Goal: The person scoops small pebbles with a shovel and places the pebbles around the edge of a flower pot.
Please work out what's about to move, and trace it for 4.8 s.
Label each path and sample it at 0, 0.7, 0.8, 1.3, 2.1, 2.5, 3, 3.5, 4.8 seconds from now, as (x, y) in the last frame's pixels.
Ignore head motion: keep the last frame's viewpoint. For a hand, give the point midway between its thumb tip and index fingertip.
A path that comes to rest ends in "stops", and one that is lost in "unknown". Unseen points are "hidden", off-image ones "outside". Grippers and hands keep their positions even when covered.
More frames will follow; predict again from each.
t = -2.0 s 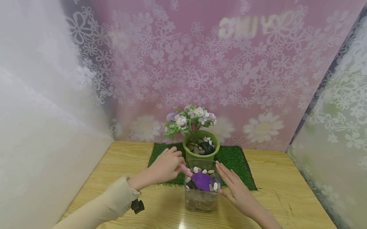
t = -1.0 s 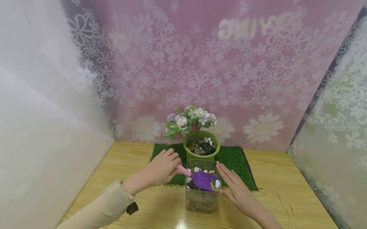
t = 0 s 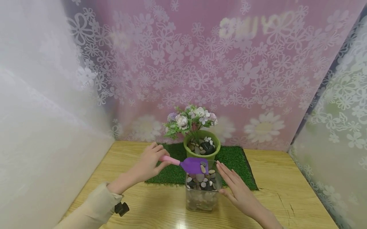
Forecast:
purple shovel with pink handle: (188, 165) (179, 143) (181, 143) (182, 143) (185, 145) (192, 159) (194, 175) (200, 178) (200, 179)
left hand: (174, 160) (167, 140) (169, 138) (178, 138) (173, 141) (180, 150) (191, 161) (192, 166) (189, 168)

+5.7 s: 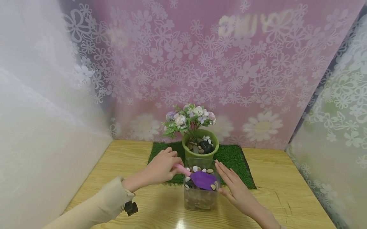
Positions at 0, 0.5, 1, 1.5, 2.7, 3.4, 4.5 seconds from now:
purple shovel with pink handle: (198, 178) (198, 178) (190, 173) (182, 162) (180, 141) (182, 142) (196, 171)
left hand: (186, 170) (185, 171) (177, 168) (169, 159) (174, 140) (169, 137) (189, 159)

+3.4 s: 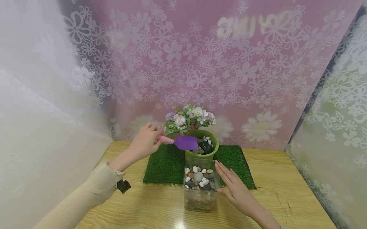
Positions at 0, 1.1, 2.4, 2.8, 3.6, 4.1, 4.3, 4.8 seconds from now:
purple shovel with pink handle: (181, 142) (195, 171) (199, 176) (200, 176) (198, 179) (197, 176) (197, 176) (194, 172)
left hand: (169, 138) (189, 159) (189, 164) (191, 164) (190, 167) (187, 167) (187, 167) (183, 166)

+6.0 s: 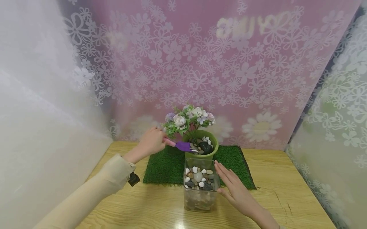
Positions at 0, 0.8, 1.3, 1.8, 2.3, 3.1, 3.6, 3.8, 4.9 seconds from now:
purple shovel with pink handle: (181, 146) (181, 140) (181, 144) (187, 158) (191, 161) (194, 164) (194, 174) (194, 173) (197, 178)
left hand: (171, 142) (171, 135) (169, 138) (177, 148) (185, 147) (197, 148) (195, 156) (193, 157) (190, 165)

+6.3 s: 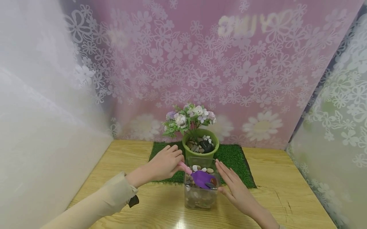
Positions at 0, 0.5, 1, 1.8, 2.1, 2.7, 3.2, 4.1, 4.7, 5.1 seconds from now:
purple shovel with pink handle: (197, 177) (193, 169) (184, 159) (187, 138) (189, 142) (183, 134) (183, 146) (194, 175) (198, 177) (198, 176)
left hand: (187, 166) (178, 161) (170, 152) (176, 132) (180, 134) (170, 130) (169, 140) (189, 161) stops

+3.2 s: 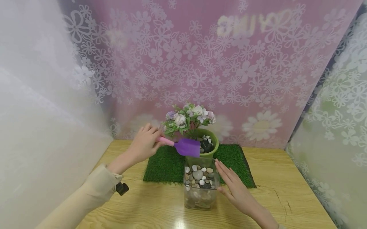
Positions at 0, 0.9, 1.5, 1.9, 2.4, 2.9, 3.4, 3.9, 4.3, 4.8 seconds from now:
purple shovel with pink handle: (183, 146) (193, 175) (198, 176) (197, 176) (197, 173) (198, 178) (197, 175) (194, 171) (188, 165) (187, 147)
left hand: (169, 140) (188, 161) (189, 162) (188, 163) (187, 160) (187, 165) (186, 164) (181, 163) (174, 159) (174, 144)

